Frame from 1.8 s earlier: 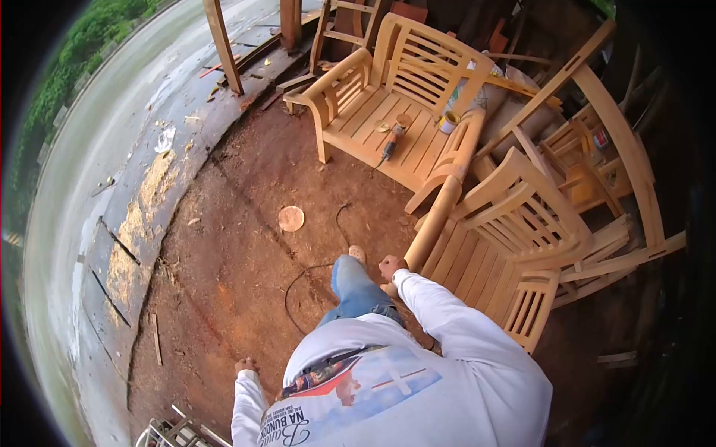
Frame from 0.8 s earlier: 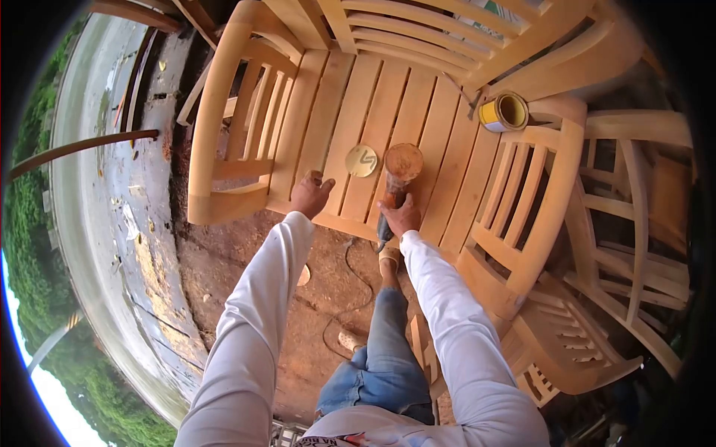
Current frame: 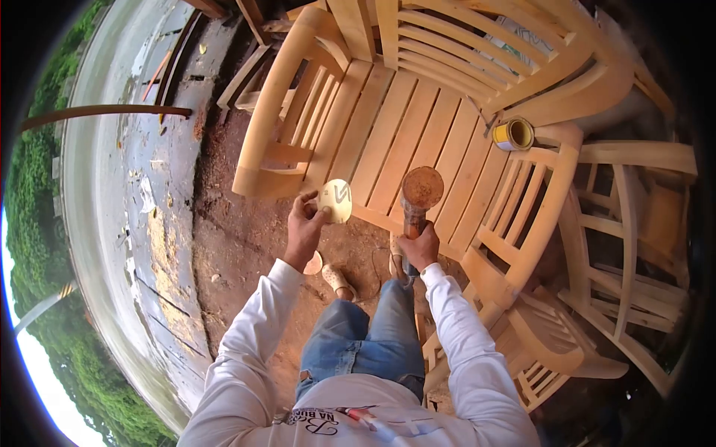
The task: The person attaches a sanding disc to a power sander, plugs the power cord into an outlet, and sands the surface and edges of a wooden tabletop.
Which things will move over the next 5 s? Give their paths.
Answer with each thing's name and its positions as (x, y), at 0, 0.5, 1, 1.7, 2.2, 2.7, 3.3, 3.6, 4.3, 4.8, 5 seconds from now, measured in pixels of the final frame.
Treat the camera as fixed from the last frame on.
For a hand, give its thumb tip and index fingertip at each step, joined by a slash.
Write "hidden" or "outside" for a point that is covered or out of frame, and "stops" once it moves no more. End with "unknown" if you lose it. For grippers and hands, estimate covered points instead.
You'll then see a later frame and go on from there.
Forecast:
orange and black power sander: (416, 215) (336, 322) (323, 366) (346, 355) (349, 355) (353, 355) (360, 351) (406, 394) (380, 425) (373, 408) (369, 414)
round sanding disc: (335, 201) (224, 296) (229, 342) (239, 344) hidden hidden hidden (202, 367) (217, 360) (214, 383) (216, 385)
left hand: (326, 209)/(318, 197) (211, 326)/(205, 302) (217, 371)/(212, 361) (226, 373)/(217, 353) (225, 445)/outside outside outside (183, 419)/(179, 400) (182, 408)/(177, 383) (186, 427)/(167, 408) (187, 428)/(167, 405)
right hand: (401, 236)/(418, 228) (275, 405)/(269, 370) outside outside/(269, 438) outside/(267, 438) outside/(271, 437) outside/(282, 429) outside outside outside outside

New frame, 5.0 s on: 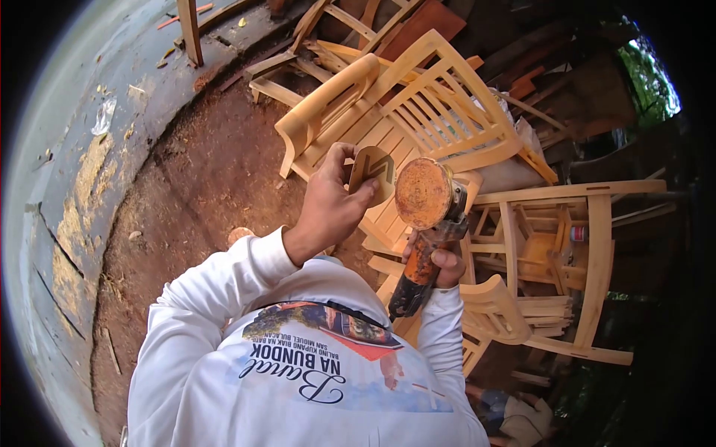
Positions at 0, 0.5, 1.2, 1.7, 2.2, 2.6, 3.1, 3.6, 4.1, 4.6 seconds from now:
orange and black power sander: (428, 239) (427, 240) (425, 238) (425, 240) (424, 234) (421, 230) (415, 224) (413, 216) (411, 218) (404, 213)
round sanding disc: (373, 175) (370, 176) (369, 176) (369, 181) (363, 184) (358, 183) (353, 178) (349, 169) (352, 164) (345, 158)
left hand: (375, 181)/(361, 157) (369, 181)/(359, 159) (370, 183)/(357, 159) (371, 187)/(364, 164) (366, 174)/(374, 160) (352, 166)/(370, 163) (343, 165)/(361, 158) (344, 162)/(358, 146) (346, 162)/(364, 165) (334, 150)/(362, 158)
right hand: (439, 255)/(420, 224) (436, 256)/(419, 223) (433, 254)/(417, 223) (431, 256)/(418, 223) (425, 253)/(414, 220) (415, 255)/(411, 221) (401, 253)/(414, 213) (400, 244)/(421, 205) (399, 240)/(421, 202) (388, 237)/(427, 197)

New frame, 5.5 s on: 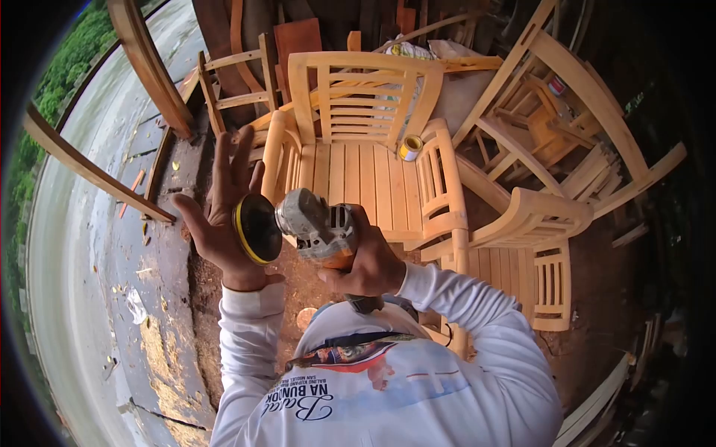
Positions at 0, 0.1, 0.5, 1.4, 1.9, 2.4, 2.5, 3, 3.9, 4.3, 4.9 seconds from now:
orange and black power sander: (324, 237) (326, 231) (385, 246) (532, 381) (543, 423) outside outside outside (621, 403) (669, 333) (654, 327)
black power cord with plug: hidden hidden hidden hidden hidden hidden hidden hidden (546, 407) (573, 363) (629, 348)
left hand: (171, 199)/(224, 134) (168, 202)/(220, 144) (163, 218)/(207, 149) (554, 395)/(578, 316) (598, 411)/(619, 352) (584, 441)/(600, 409) (589, 433)/(601, 404) outside (607, 419)/(606, 414) (659, 345)/(659, 339) (651, 333)/(648, 333)
right hand: (326, 277)/(333, 217) (334, 274)/(340, 213) (364, 292)/(380, 235) (510, 406)/(541, 368) (522, 437)/(552, 412) outside outside outside (531, 420)/(529, 417) (563, 386)/(557, 387) (631, 346)/(631, 344)

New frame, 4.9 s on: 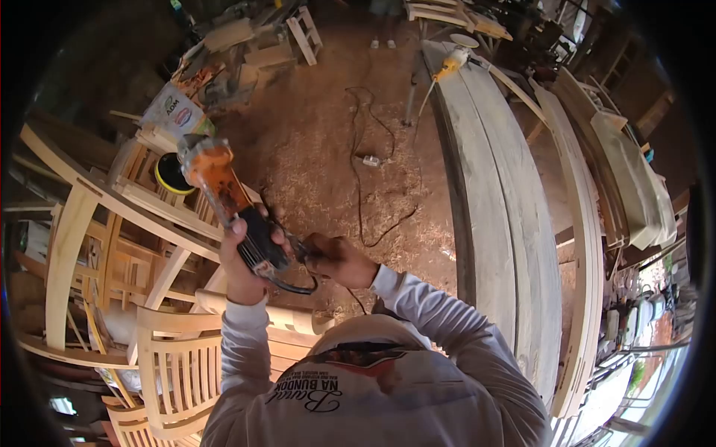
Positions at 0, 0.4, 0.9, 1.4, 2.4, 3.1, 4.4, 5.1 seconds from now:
orange and black power sander: (224, 199) (110, 86) (96, 68) (145, 31) (185, 4) outside outside outside
black power cord with plug: (313, 279) (267, 185) (281, 160) (280, 142) (267, 58) (278, 36) outside outside
left hand: (234, 222)/(260, 206) (102, 80)/(112, 69) (93, 57)/(97, 52) (141, 22)/(143, 21) outside outside outside outside
right hand: (311, 266)/(308, 258) (346, 217)/(348, 216) (367, 154)/(371, 157) (366, 140)/(369, 146) (286, 45)/(287, 45) (290, 30)/(290, 33) outside outside

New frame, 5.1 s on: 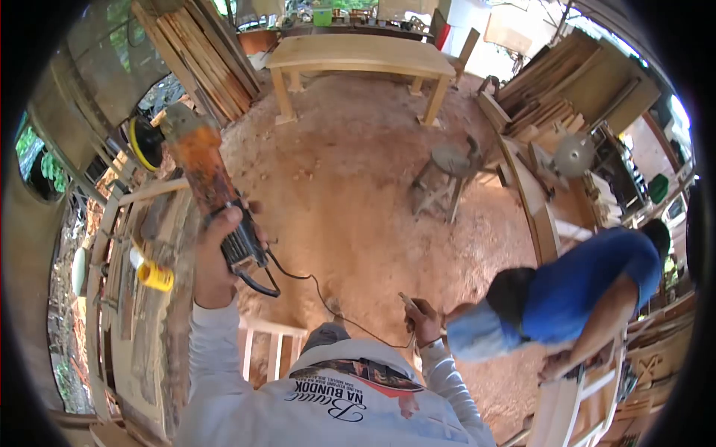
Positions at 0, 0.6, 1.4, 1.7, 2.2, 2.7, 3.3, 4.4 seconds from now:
orange and black power sander: (208, 184) (319, 82) (366, 43) (395, 38) (447, 46) (476, 54) (481, 53) (458, 44)
round sanding disc: hidden hidden hidden hidden (447, 38) (477, 49) (478, 47) (450, 39)
black power cord with plug: (358, 325) (374, 179) (396, 85) (413, 70) (458, 74) (483, 74) (500, 75) (469, 52)
left hand: (232, 210)/(244, 201) (330, 93)/(329, 102) (373, 49)/(372, 54) (397, 43)/(396, 47) (447, 49)/(445, 52) (474, 57)/(472, 58) (484, 56)/(483, 57) (463, 46)/(462, 48)
right hand: (408, 304)/(407, 302) (417, 164)/(417, 165) (418, 79)/(418, 80) (432, 70)/(433, 72) (470, 71)/(471, 72) (494, 72)/(494, 74) (508, 73)/(507, 74) (481, 53)/(480, 54)

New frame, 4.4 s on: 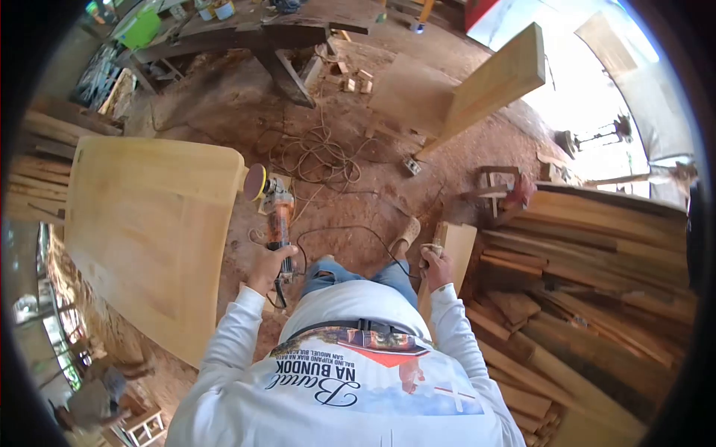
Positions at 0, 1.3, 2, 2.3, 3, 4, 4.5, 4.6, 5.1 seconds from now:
orange and black power sander: (279, 223) (363, 188) (363, 217) (364, 213) (364, 212) (361, 214) (363, 211) (362, 212) (352, 208)
round sanding disc: (254, 182) (338, 171) (336, 208) (338, 205) (338, 204) (335, 205) (338, 202) (336, 204) (327, 198)
black power cord with plug: (364, 229) (412, 177) (387, 195) (389, 186) (391, 195) (389, 197) (392, 198) (390, 206) (387, 211)
left hand: (294, 247)/(292, 251) (382, 199)/(377, 203) (381, 218)/(377, 225) (381, 213)/(377, 220) (380, 212)/(376, 220) (377, 212)/(373, 219) (376, 211)/(375, 218) (375, 213)/(374, 219) (370, 215)/(366, 220)
right hand: (424, 248)/(421, 247) (431, 173)/(433, 173) (407, 168)/(408, 169) (409, 164)/(413, 166) (415, 171)/(418, 174) (413, 167)/(416, 169) (424, 169)/(430, 159) (425, 172)/(430, 170) (423, 173)/(428, 176)

